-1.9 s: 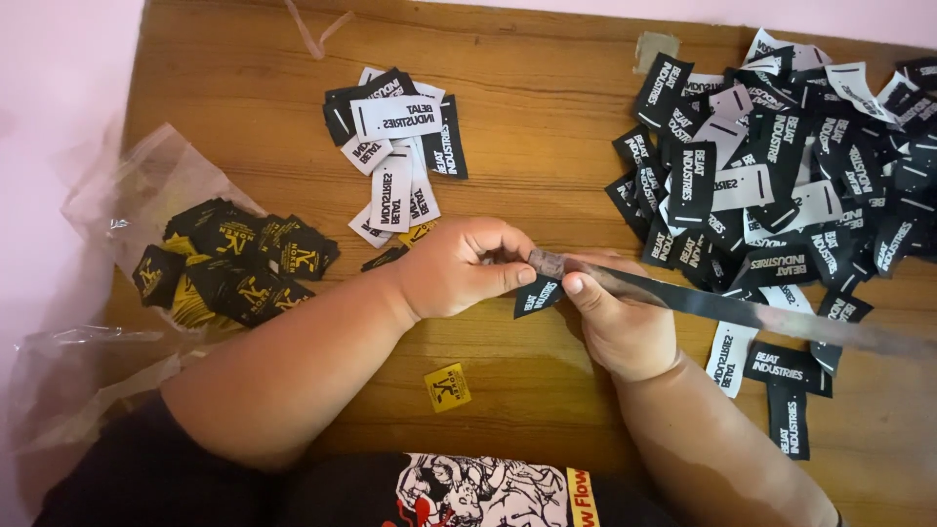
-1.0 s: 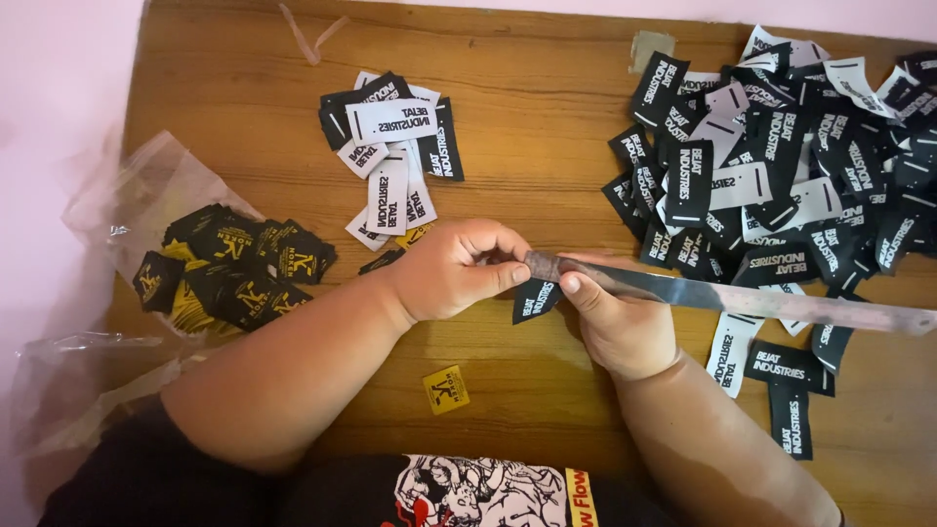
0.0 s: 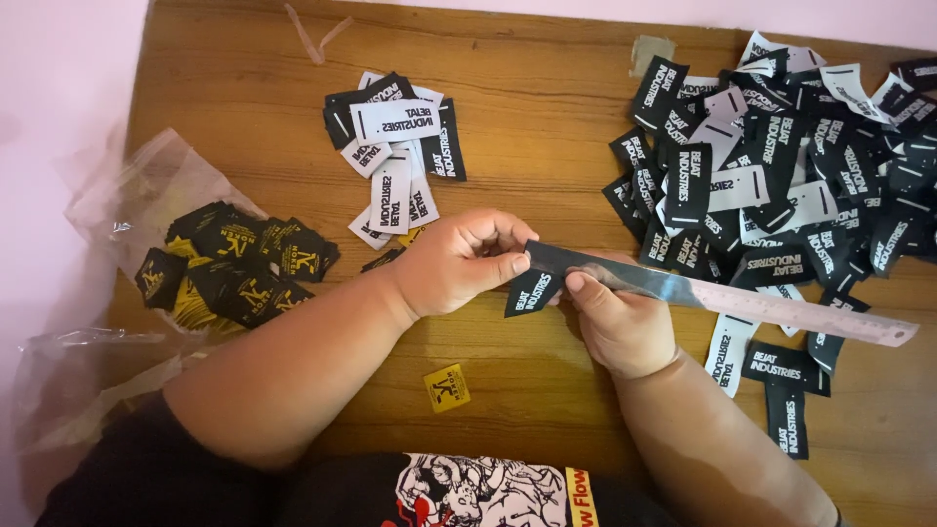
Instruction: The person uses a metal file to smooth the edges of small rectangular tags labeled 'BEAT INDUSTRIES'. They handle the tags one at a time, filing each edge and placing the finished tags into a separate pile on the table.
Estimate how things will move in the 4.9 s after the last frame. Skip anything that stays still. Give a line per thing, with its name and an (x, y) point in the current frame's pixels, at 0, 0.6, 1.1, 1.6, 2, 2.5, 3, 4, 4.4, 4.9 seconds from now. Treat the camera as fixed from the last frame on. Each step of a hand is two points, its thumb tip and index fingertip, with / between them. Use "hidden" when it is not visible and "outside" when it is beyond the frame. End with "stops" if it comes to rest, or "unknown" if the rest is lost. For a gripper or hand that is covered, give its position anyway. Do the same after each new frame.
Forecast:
long flat metal file (steel ruler): (719, 297) (724, 301) (727, 288) (709, 296) (717, 281) (703, 284) stops
black BEJAT INDUSTRIES tag with white back: (534, 284) (535, 285) (534, 297) (546, 265) (566, 261) (560, 260) stops
left hand: (526, 266)/(534, 247) (527, 265)/(532, 253) (527, 282)/(541, 262) (515, 259)/(509, 241) (520, 258)/(510, 257) (521, 250)/(519, 238) (516, 245)/(513, 237) (514, 242)/(514, 230) stops
right hand: (551, 274)/(558, 285) (569, 273)/(565, 300) (549, 287)/(552, 268) (568, 265)/(558, 244) (571, 262)/(586, 249) (605, 260)/(594, 242) (591, 254)/(593, 243) (597, 254)/(602, 249) (593, 255)/(601, 252) (595, 258)/(595, 252)

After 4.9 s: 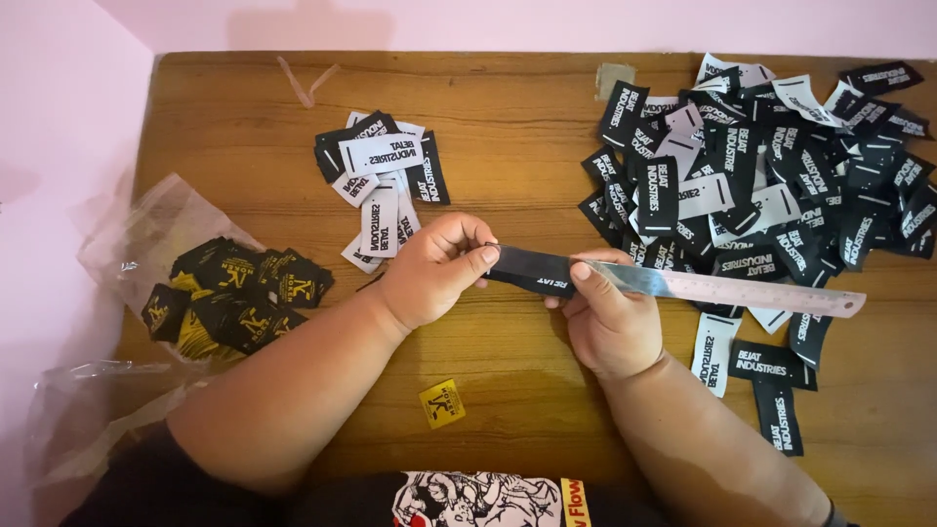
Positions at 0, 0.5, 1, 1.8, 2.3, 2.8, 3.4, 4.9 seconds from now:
long flat metal file (steel ruler): (676, 284) (673, 281) (698, 279) (688, 298) (701, 303) (684, 302) (686, 302) (693, 301)
black BEJAT INDUSTRIES tag with white back: (534, 272) (531, 276) (530, 281) (503, 276) (504, 292) (492, 279) (510, 291) (516, 285)
left hand: (493, 251)/(491, 244) (490, 259)/(494, 241) (513, 298)/(522, 265) (511, 276)/(510, 244) (509, 280)/(516, 261) (498, 250)/(496, 240) (498, 256)/(507, 246) (498, 265)/(504, 252)
right hand: (573, 267)/(573, 262) (565, 269)/(569, 262) (541, 293)/(545, 266) (566, 281)/(568, 250) (547, 277)/(546, 265) (560, 280)/(559, 273) (540, 276)/(538, 270) (547, 273)/(539, 284)

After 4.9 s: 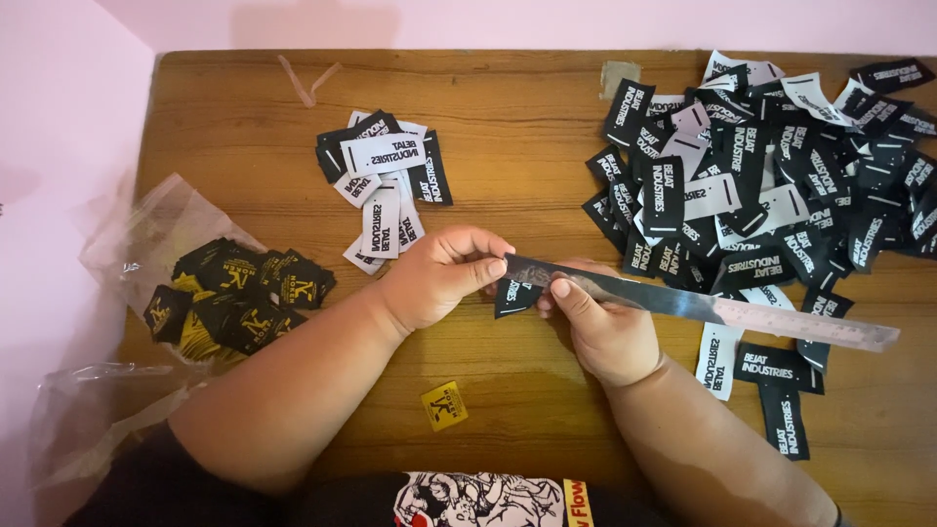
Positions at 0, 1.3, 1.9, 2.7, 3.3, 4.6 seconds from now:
long flat metal file (steel ruler): (700, 306) (690, 294) (738, 340) (726, 308) (704, 285) (672, 295)
black BEJAT INDUSTRIES tag with white back: (520, 288) (502, 261) (659, 184) (635, 189) stops
black BEJAT INDUSTRIES tag with white back: (384, 154) (384, 154) (384, 154) (383, 154) (383, 156) (472, 242)
left hand: (502, 268)/(507, 254) (481, 240)/(476, 235) (496, 254)/(497, 246) (419, 217)/(396, 178) (382, 178)/(380, 162) (478, 246)/(477, 199)
right hand: (551, 277)/(543, 287) (538, 310)/(536, 293) (634, 251)/(632, 226) (582, 276)/(567, 271) (550, 286)/(542, 286) (573, 277)/(563, 283)

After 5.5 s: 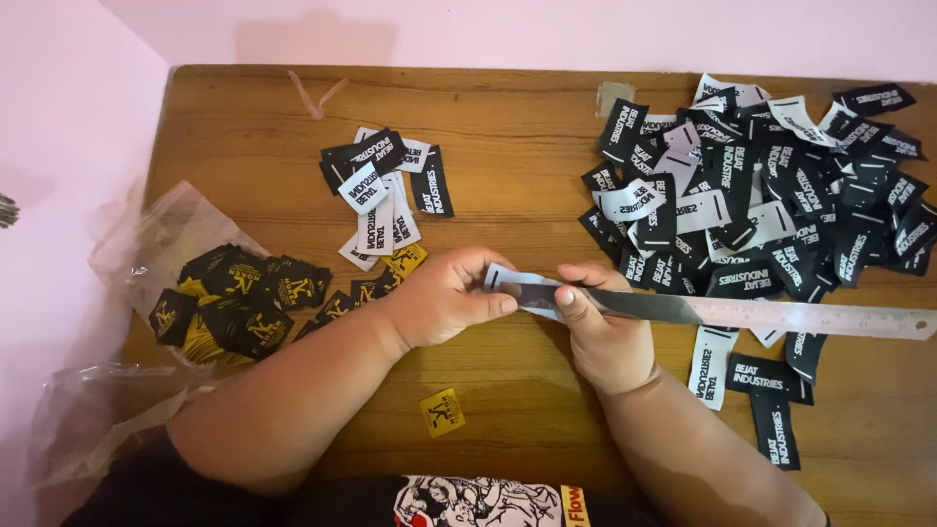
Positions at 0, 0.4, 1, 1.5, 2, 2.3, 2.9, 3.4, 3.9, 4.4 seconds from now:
long flat metal file (steel ruler): (717, 312) (674, 310) (656, 293) (667, 299) (660, 291) (662, 293) (661, 295) (660, 291) (643, 296) (649, 294)
black BEJAT INDUSTRIES tag with white back: (527, 290) (521, 284) (521, 283) (526, 282) (529, 280) (529, 279) (529, 278) (529, 277) (512, 299) (498, 303)
left hand: (514, 307)/(519, 281) (502, 287)/(513, 277) (491, 278)/(510, 267) (495, 273)/(513, 274) (491, 270)/(496, 252) (490, 268)/(495, 250) (492, 269)/(496, 252) (494, 270)/(495, 256) (478, 254)/(508, 280) (503, 277)/(519, 308)
right hand: (560, 290)/(563, 274) (572, 287)/(560, 245) (560, 294)/(567, 250) (562, 288)/(563, 276) (571, 279)/(571, 266) (574, 279)/(574, 266) (574, 279)/(577, 265) (576, 276)/(572, 262) (559, 302)/(546, 296) (552, 323)/(551, 305)

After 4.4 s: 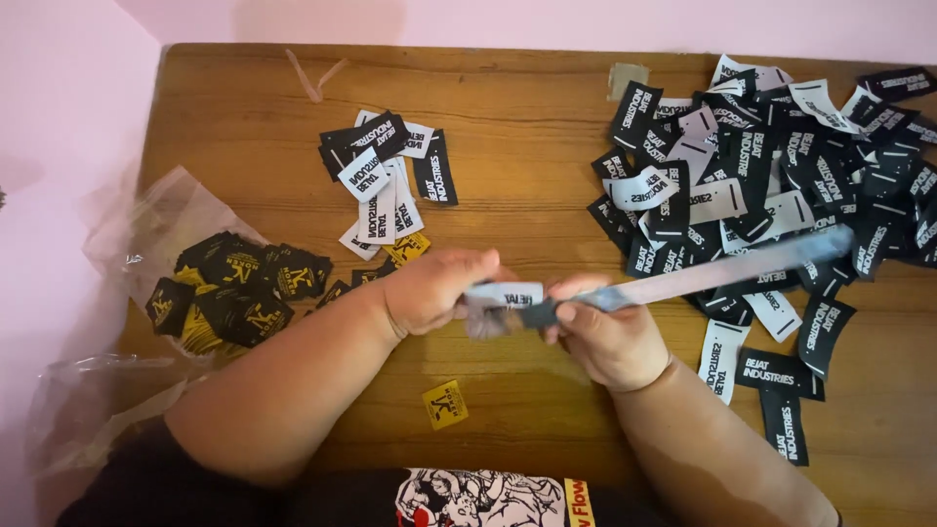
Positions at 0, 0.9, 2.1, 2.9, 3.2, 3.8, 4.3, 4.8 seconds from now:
long flat metal file (steel ruler): (659, 287) (650, 288) (660, 292) (671, 287) (671, 289) (681, 296) stops
black BEJAT INDUSTRIES tag with white back: (504, 294) (482, 234) (528, 277) stops
left hand: (508, 268)/(524, 300) (485, 227)/(481, 218) (498, 271)/(509, 258) (495, 253)/(496, 240) (496, 249)/(498, 239) (497, 251)/(500, 242) (492, 252)/(495, 246) (491, 255)/(493, 247)
right hand: (558, 315)/(557, 296) (558, 302)/(556, 276) (573, 272)/(553, 269) (581, 271)/(587, 268) (576, 272)/(583, 275) (573, 275)/(569, 264) (577, 278)/(573, 282) (575, 277)/(573, 279)

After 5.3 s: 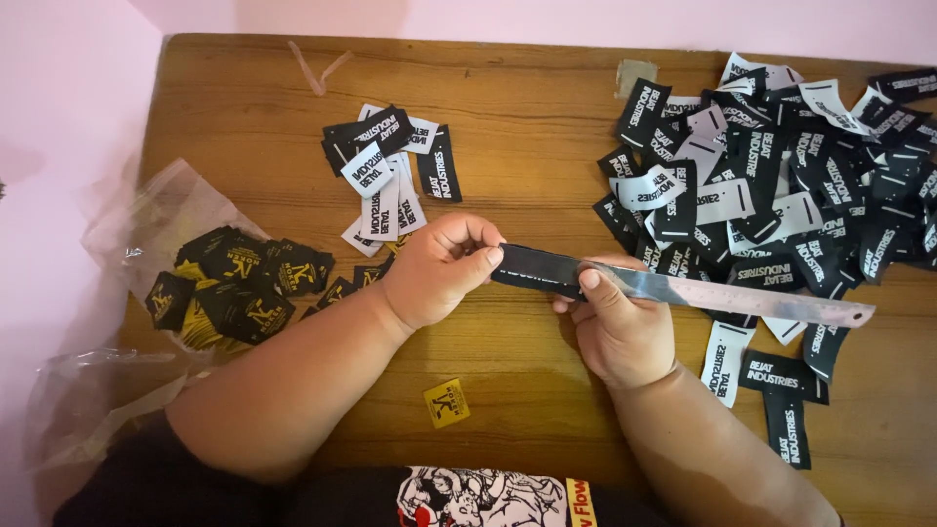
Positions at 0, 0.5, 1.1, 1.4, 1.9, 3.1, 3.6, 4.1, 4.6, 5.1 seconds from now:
long flat metal file (steel ruler): (684, 291) (684, 292) (693, 293) (693, 293) (689, 292) (681, 284) (682, 289) (687, 298) (718, 312) (713, 316)
black BEJAT INDUSTRIES tag with white back: (539, 272) (538, 274) (539, 272) (539, 271) (538, 272) (547, 293) (523, 284) (521, 268) (539, 285) (531, 286)
left hand: (496, 257)/(498, 248) (494, 260)/(497, 255) (496, 257)/(498, 249) (497, 257)/(498, 245) (493, 254)/(501, 236) (495, 278)/(509, 266) (513, 276)/(519, 269) (510, 266)/(510, 266) (509, 276)/(519, 268) (511, 276)/(517, 266)
right hand: (581, 276)/(581, 268) (584, 275)/(587, 267) (584, 273)/(586, 266) (583, 273)/(586, 266) (585, 270)/(583, 260) (585, 288)/(583, 271) (559, 296)/(561, 262) (592, 283)/(600, 249) (563, 289)/(564, 267) (560, 291)/(558, 266)

